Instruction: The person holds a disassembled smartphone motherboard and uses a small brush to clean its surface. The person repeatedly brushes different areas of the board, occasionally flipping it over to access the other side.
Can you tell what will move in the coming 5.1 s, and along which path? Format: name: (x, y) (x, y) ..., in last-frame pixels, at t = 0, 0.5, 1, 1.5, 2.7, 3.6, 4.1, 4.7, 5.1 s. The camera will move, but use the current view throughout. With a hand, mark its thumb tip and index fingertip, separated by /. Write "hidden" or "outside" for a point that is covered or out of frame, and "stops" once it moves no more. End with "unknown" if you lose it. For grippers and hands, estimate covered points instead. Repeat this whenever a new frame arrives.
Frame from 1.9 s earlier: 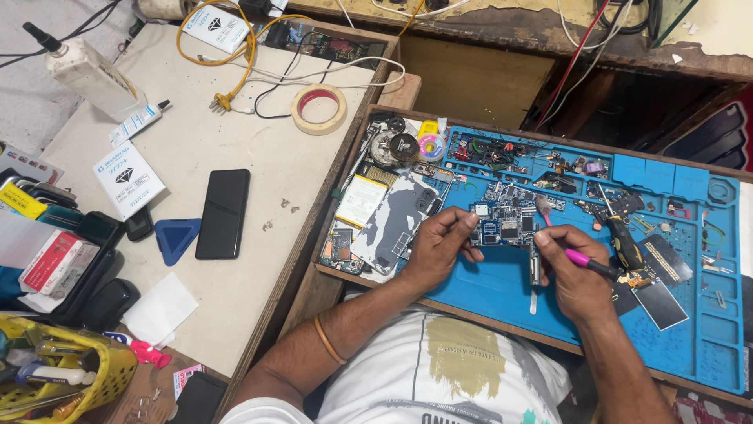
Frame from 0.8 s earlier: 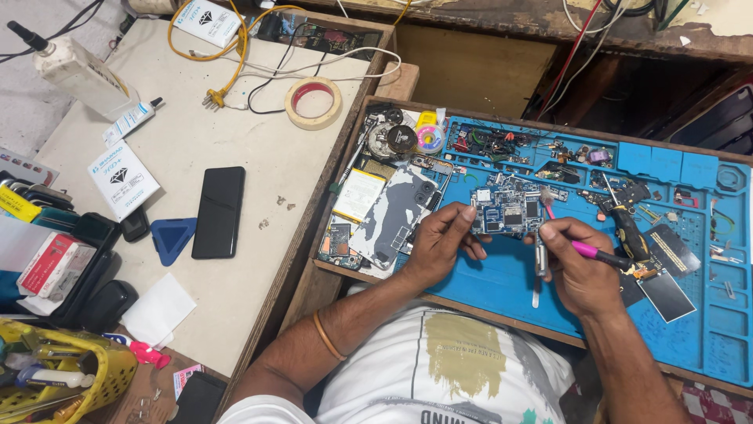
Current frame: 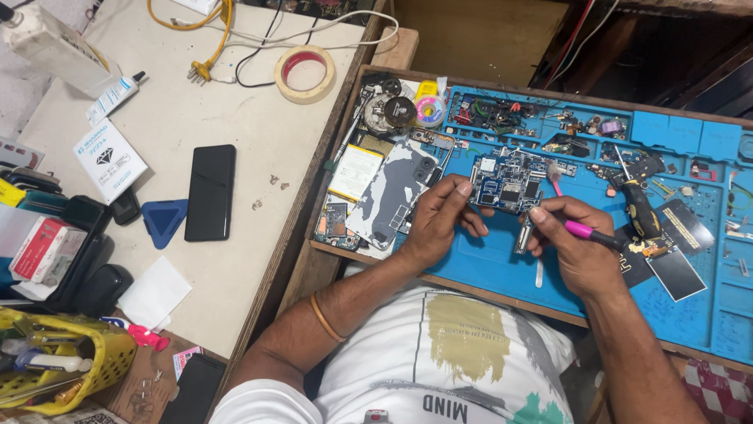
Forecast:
blue circuit board with long metal connector: (506, 188) (488, 193) (497, 202) (505, 202) (492, 203) (507, 215) (492, 200) (501, 216) (505, 229)
pink and black screwdriver: (579, 230) (568, 237) (603, 248) (612, 241) (520, 289) (587, 279) (552, 259) (552, 254) (578, 239)
left hand: (463, 188)/(478, 199) (482, 197)/(482, 192) (489, 210)/(487, 208) (494, 215)/(490, 216) (493, 218)/(495, 187) (498, 232)/(515, 205) (485, 202)/(480, 168) (498, 222)/(509, 198) (500, 226)/(511, 205)
right hand: (536, 213)/(530, 216) (529, 221)/(525, 212) (562, 220)/(558, 210) (570, 209)/(567, 206) (495, 258)/(498, 244) (561, 235)/(562, 239) (525, 239)/(532, 220) (519, 240)/(522, 222) (539, 229)/(543, 218)

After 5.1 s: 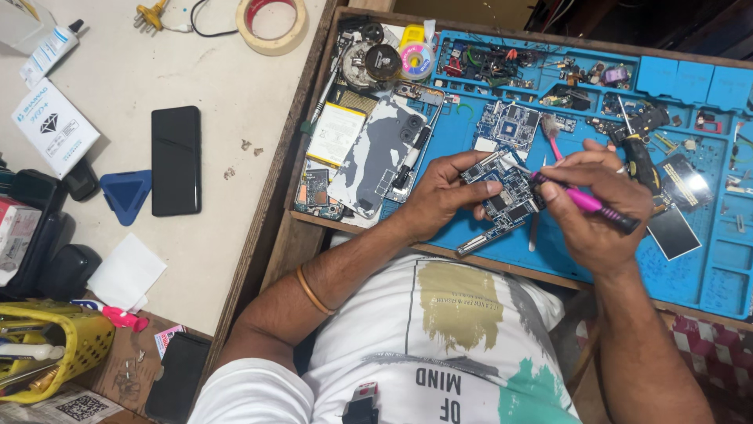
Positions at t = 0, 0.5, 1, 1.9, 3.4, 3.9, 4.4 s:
blue circuit board with long metal connector: (502, 191) (503, 193) (497, 177) (501, 190) (486, 154) (468, 136) (461, 129)
pink and black screwdriver: (584, 200) (583, 199) (577, 200) (585, 189) (585, 188) (594, 201) (566, 214)
left hand: (497, 188)/(510, 164) (499, 190)/(511, 167) (490, 179)/(499, 157) (498, 189)/(508, 167) (470, 151)/(470, 132) (453, 138)/(453, 126) (448, 129)/(446, 117)
right hand: (541, 190)/(545, 178) (546, 182)/(550, 176) (543, 186)/(545, 177) (549, 179)/(545, 166) (552, 173)/(555, 164) (560, 181)/(562, 171) (532, 196)/(534, 188)

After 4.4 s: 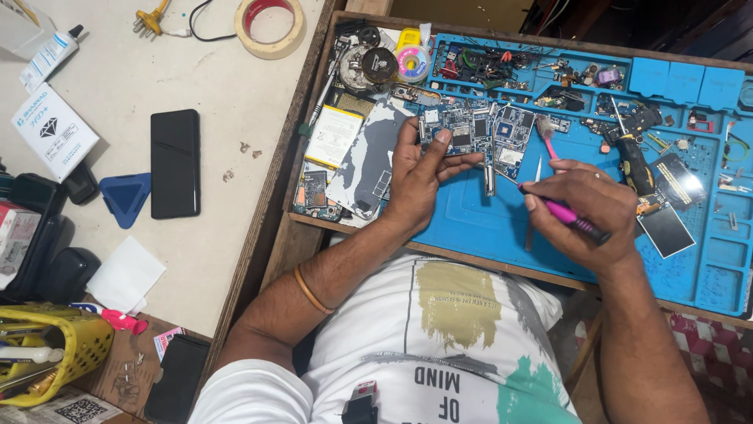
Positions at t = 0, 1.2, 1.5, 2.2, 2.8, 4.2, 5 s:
blue circuit board with long metal connector: (456, 131) (467, 127) (473, 130) (495, 126) (500, 145) (517, 166) (515, 156)
pink and black screwdriver: (561, 213) (553, 182) (541, 185) (572, 171) (583, 170) (578, 172) (561, 175)
left hand: (444, 131)/(442, 119) (452, 131)/(458, 119) (454, 135)/(462, 114) (446, 132)/(473, 141) (457, 137)/(475, 141) (483, 166)/(489, 154) (473, 153)/(482, 136)
right hand: (528, 196)/(529, 188) (518, 184)/(521, 163) (505, 183)/(518, 165) (542, 159)/(543, 150) (551, 158)/(551, 141) (551, 156)/(542, 154) (520, 180)/(521, 154)

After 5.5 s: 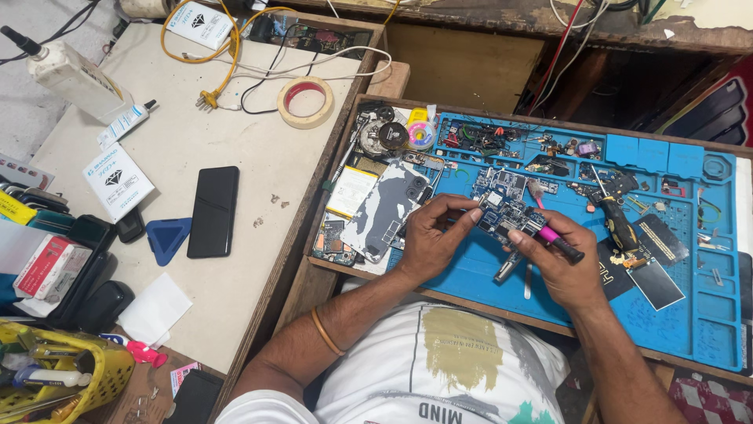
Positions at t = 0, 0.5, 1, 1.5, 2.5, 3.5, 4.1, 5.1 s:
blue circuit board with long metal connector: (509, 219) (511, 220) (511, 220) (517, 222) (494, 195) (499, 199) (496, 198) (492, 195)
pink and black screwdriver: (549, 234) (550, 235) (551, 234) (562, 230) (561, 225) (565, 228) (561, 229) (553, 232)
left hand: (476, 216)/(475, 208) (477, 217)/(477, 204) (477, 217)/(479, 205) (484, 226)/(485, 187) (463, 207)/(454, 176) (483, 229)/(464, 181) (483, 229)/(457, 182) (474, 219)/(454, 172)
right hand: (516, 239)/(515, 216) (516, 237)/(514, 218) (518, 237)/(516, 216) (532, 226)/(527, 214) (526, 225)/(536, 205) (528, 224)/(533, 213) (528, 225)/(532, 214) (524, 233)/(527, 212)

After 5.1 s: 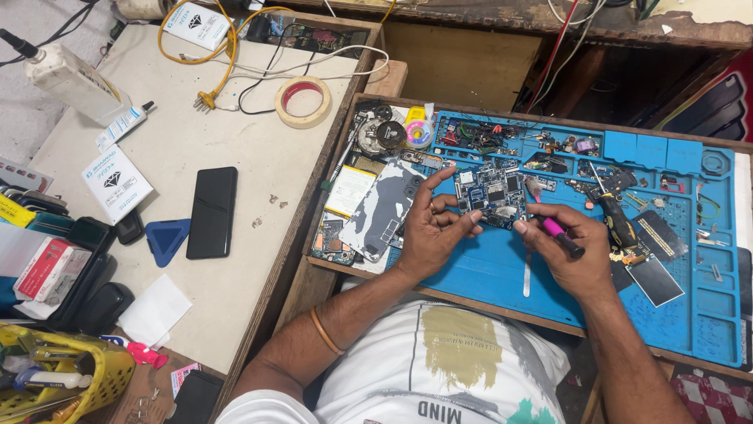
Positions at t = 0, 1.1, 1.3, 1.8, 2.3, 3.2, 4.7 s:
blue circuit board with long metal connector: (491, 192) (515, 214) (514, 214) (508, 212) (510, 213) (515, 220) (510, 221)
pink and black screwdriver: (552, 228) (581, 220) (574, 219) (569, 219) (571, 220) (572, 219) (565, 222)
left hand: (473, 216)/(452, 169) (491, 238)/(487, 187) (492, 237)/(488, 187) (485, 230)/(478, 196) (484, 226)/(481, 198) (483, 226)/(490, 192) (479, 224)/(484, 198)
right hand: (523, 230)/(526, 210) (555, 204)/(547, 204) (548, 207)/(540, 205) (540, 212)/(535, 206) (542, 212)/(538, 206) (544, 211)/(540, 206) (536, 213)/(534, 210)

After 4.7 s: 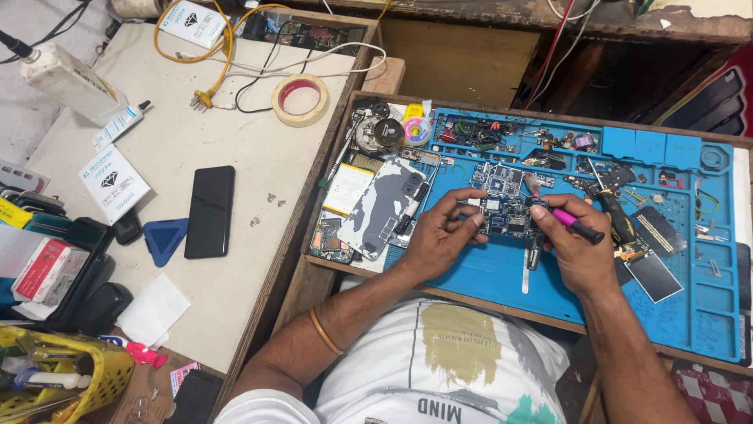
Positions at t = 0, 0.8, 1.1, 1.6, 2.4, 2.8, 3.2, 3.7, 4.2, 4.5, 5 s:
blue circuit board with long metal connector: (508, 217) (499, 211) (493, 204) (496, 200) (498, 189) (490, 184) (501, 192) (505, 202) (511, 202) stops
pink and black screwdriver: (564, 217) hidden hidden hidden hidden hidden (563, 200) (559, 209) stops
left hand: (478, 220)/(482, 194) (471, 214)/(475, 189) (466, 209)/(468, 186) (469, 207)/(467, 186) (468, 198)/(463, 172) (460, 192)/(460, 159) (468, 201)/(477, 171) (476, 202)/(482, 179) (479, 204)/(485, 188) (478, 202)/(483, 186) (485, 211)/(487, 194)
right hand: (535, 209)/(533, 205) (730, 234)/(729, 237) (733, 219)/(730, 222) (727, 210)/(721, 216) (750, 237)/(730, 255) (739, 219)/(737, 207) (533, 198)/(551, 165) (535, 204)/(535, 187) (528, 216)/(536, 189) (519, 221)/(535, 187) (539, 204)/(538, 189)

